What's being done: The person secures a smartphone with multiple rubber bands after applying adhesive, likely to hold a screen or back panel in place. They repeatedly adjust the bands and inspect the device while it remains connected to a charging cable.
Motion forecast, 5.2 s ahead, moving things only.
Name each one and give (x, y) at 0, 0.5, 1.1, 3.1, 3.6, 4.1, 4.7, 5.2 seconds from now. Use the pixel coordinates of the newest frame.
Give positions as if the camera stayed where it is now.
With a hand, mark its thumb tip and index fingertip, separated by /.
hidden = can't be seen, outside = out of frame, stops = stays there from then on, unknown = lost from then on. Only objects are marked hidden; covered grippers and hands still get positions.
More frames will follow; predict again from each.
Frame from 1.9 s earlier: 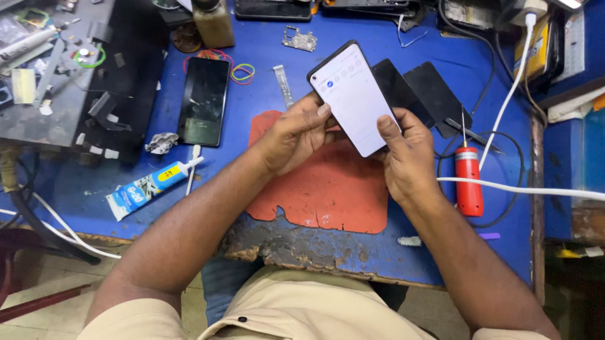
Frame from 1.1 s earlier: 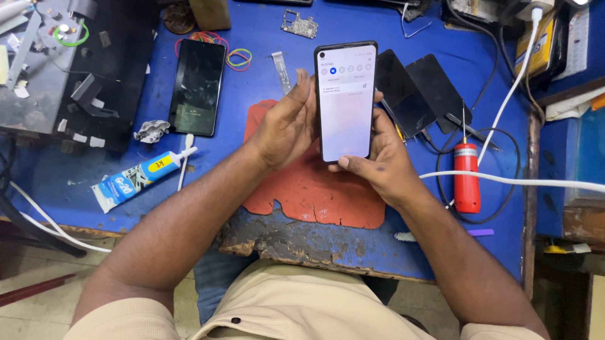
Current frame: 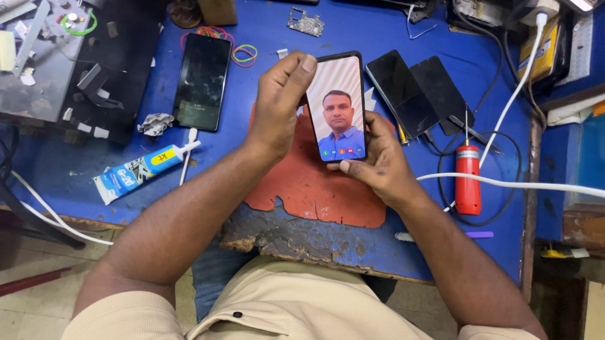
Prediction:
black smartphone with lit screen: (337, 108) (357, 100) (358, 95) hidden hidden hidden hidden hidden
light blue smartphone: (402, 94) (402, 94) (402, 94) (402, 94) (408, 85) (381, 85) (364, 100) (351, 107)
black charging cable: (518, 159) (518, 159) (518, 159) (518, 159) (518, 159) (492, 154) (488, 159) (473, 152)
left hand: (309, 60)/(314, 84) (352, 123)/(350, 64) (328, 120)/(351, 65) unknown
right hand: (340, 163)/(349, 115) (354, 154)/(363, 108) (366, 149)/(360, 105) (441, 111)/(444, 95) (394, 117)/(430, 78) (381, 122)/(409, 65) (357, 137)/(398, 79) (369, 131)/(369, 108)

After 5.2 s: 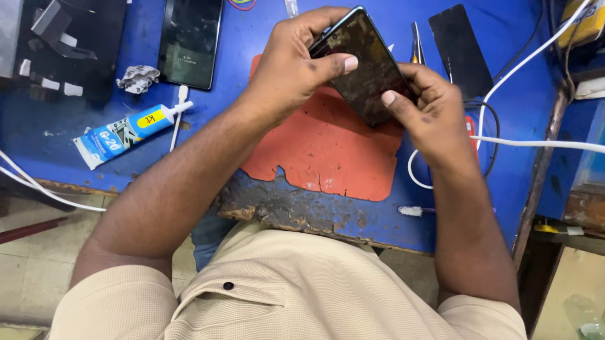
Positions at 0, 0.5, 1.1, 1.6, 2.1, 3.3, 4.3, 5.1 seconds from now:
light blue smartphone: (364, 66) (362, 77) (373, 80) (373, 88) (369, 76) (364, 61) (366, 64) (382, 95)
pink rubber band: (241, 4) (241, 4) (241, 4) hidden hidden (389, 66) (396, 85) (406, 81)
black charging cable: (495, 127) (482, 116) (410, 132) (400, 140) (404, 137) hidden hidden (394, 129)
left hand: (351, 64)/(360, 23) (365, 61)/(366, 15) (375, 60)/(380, 14) (369, 52)/(367, 22) (374, 66)/(380, 28) (354, 38)/(344, 11) (356, 49)/(338, 10) (380, 102)/(403, 64)
right hand: (382, 95)/(383, 68) (387, 101)/(384, 83) unknown

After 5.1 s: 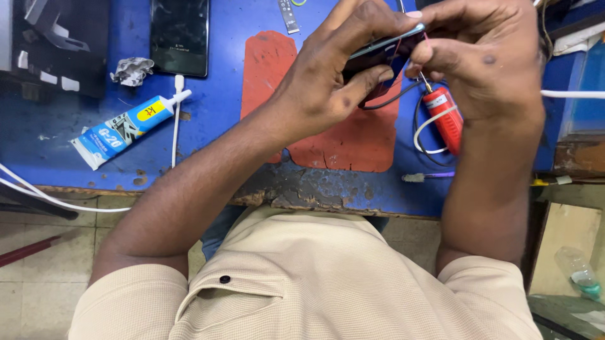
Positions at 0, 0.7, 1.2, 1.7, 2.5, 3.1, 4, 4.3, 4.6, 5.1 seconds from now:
light blue smartphone: (380, 64) (379, 58) (446, 27) (396, 54) (376, 86) (375, 92) (504, 30) (469, 66) (392, 97) (381, 74)
pink rubber band: (401, 49) (397, 46) (461, 37) (405, 49) (381, 84) (372, 92) (494, 55) (462, 84) hidden hidden
yellow-green rubber band: outside outside outside (320, 8) (360, 31) (363, 33) (473, 84) (456, 72) hidden hidden
black charging cable: (392, 98) (390, 101) (409, 106) (389, 134) (379, 153) (378, 153) (411, 107) (388, 120) (499, 96) (504, 63)
left hand: (378, 72)/(401, 27) (381, 66)/(386, 21) unknown
right hand: (422, 47)/(420, 23) (408, 50)/(414, 16) (453, 30)/outside (396, 52)/(407, 24) (369, 80)/(397, 45) (364, 82)/(385, 12) outside (494, 51)/(539, 19) (380, 106)/(414, 92) (361, 98)/(356, 78)

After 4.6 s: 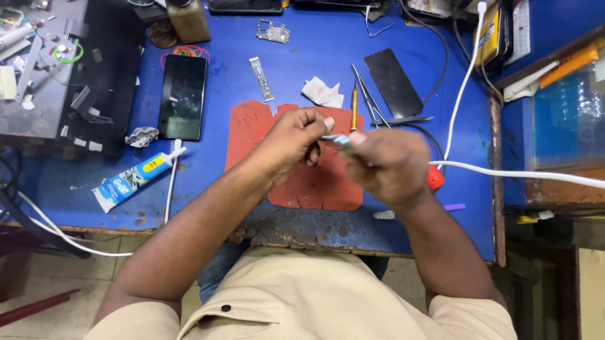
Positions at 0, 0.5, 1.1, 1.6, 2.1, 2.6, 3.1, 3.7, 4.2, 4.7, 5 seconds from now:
light blue smartphone: (345, 144) (335, 126) (363, 115) (399, 107) (395, 111) (369, 119) (349, 139) (340, 129) (338, 130) (346, 125) (357, 117)
pink rubber band: hidden hidden hidden (408, 118) (402, 125) (378, 125) (362, 134) (349, 125) (348, 127) (356, 122) (367, 114)
yellow-green rubber band: hidden hidden hidden (390, 103) (386, 106) (359, 115) (338, 146) (327, 126) (326, 129) (335, 120) (346, 109)
pink rubber band: hidden hidden hidden hidden hidden hidden hidden hidden hidden (260, 77) (288, 109)
black charging cable: (430, 137) (430, 111) (382, 147) (349, 171) (347, 173) (341, 180) (340, 190) (347, 191) (348, 192) (351, 190) (356, 186)
left hand: (332, 122)/(327, 134) (308, 111)/(312, 124) (316, 114)/(327, 95) (341, 144)/(346, 141) (342, 152)/(345, 152) (331, 135)/(339, 122) (367, 71)/(354, 81) (221, 37)/(215, 28) (183, 26)/(175, 23) (247, 71)/(248, 68) (283, 101)/(281, 99)
right hand: (339, 152)/(359, 138) (324, 146)/(313, 131) (351, 121)/(385, 104) (420, 79)/(444, 67) (414, 83)/(439, 66) (377, 92)/(399, 69) (351, 113)/(371, 71) (325, 131)/(332, 99) (324, 130)/(331, 98) (333, 121)/(341, 90) (342, 115)/(353, 85)

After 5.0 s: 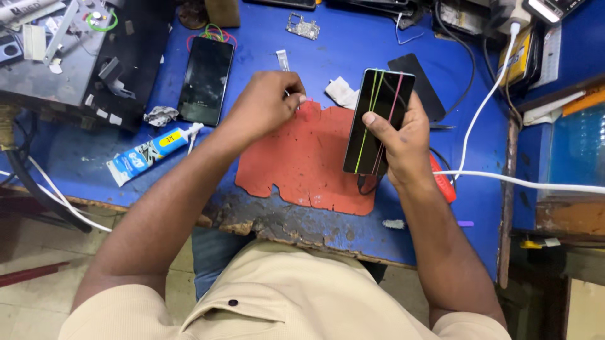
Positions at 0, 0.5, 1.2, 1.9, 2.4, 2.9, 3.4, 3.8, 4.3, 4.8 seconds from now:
light blue smartphone: (378, 123) (330, 156) (336, 165) (341, 138) (344, 99) (365, 131) (354, 105) (341, 106) (345, 89) (328, 97)
pink rubber band: (389, 121) (333, 147) (344, 159) (350, 118) (355, 88) (368, 139) (360, 123) (355, 109) (347, 103) (340, 97)
yellow-green rubber band: (369, 113) (321, 159) (328, 168) (334, 124) (338, 90) (359, 116) (356, 101) (353, 89) (339, 90) (323, 91)
pink rubber band: (307, 106) (313, 88) (355, 108) hidden hidden (388, 115) (365, 115) (344, 102) (339, 102) (333, 102)
black charging cable: (367, 192) (365, 205) (373, 206) (444, 157) (355, 174) (404, 187) (350, 184) (353, 196) (350, 174) (355, 185)
left hand: (303, 98)/(301, 95) (314, 80)/(314, 76) (339, 113)/(345, 97) (306, 80)/(310, 73) (358, 94)/(361, 79) (368, 143)/(367, 96) (355, 131)/(368, 83) (334, 123)/(351, 95) (358, 114)/(338, 59) (335, 90)/(335, 56)
right hand: (363, 118)/(377, 90) (334, 143)/(340, 121) (370, 111)/(360, 89) (344, 148)/(372, 94) (366, 118)/(386, 73) (378, 121)/(388, 102) (374, 130)/(384, 107) (362, 122)/(361, 115) (350, 130)/(359, 115) (347, 127)/(355, 117)

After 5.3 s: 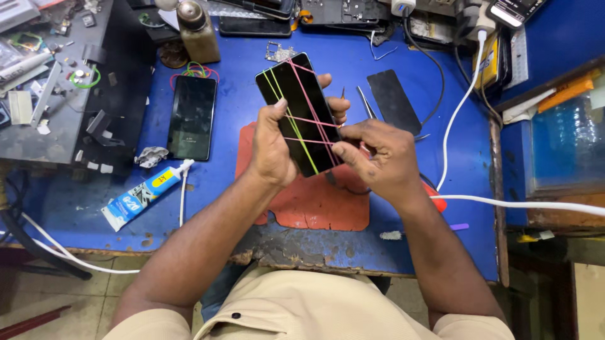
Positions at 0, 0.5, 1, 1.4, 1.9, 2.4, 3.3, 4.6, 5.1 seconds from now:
light blue smartphone: (300, 115) (299, 108) (295, 112) (282, 109) (288, 114) (302, 120) (341, 109) (351, 116) (370, 101)
pink rubber band: (314, 113) hidden hidden hidden hidden hidden (353, 109) (364, 116) (382, 101)
yellow-green rubber band: (290, 118) (290, 112) (289, 107) (289, 104) (297, 110) (307, 109) (329, 107) (340, 112) (358, 98)
pink rubber band: (312, 125) (321, 142) (329, 160) (320, 146) (297, 141) (310, 130) (339, 108) (349, 116) (367, 102)
black charging cable: (354, 192) (421, 174) (329, 184) (332, 175) (342, 181) (417, 174) (424, 179) (420, 176) (363, 176)
left hand: (280, 96)/(324, 76) (325, 120)/(295, 75) (310, 115)/(300, 79) (274, 102)/(298, 79) (274, 109)/(299, 70) (312, 112)/(310, 95) (297, 101)/(322, 75) (276, 95)/(324, 77) (172, 43)/(188, 32)
right hand: (336, 147)/(342, 132) (321, 159)/(329, 149) (344, 161)/(368, 170) (337, 158)/(340, 151) (356, 142)/(346, 146) (328, 165)/(332, 126) (356, 161)/(349, 110) (352, 171)/(349, 109) (358, 159)/(368, 94)

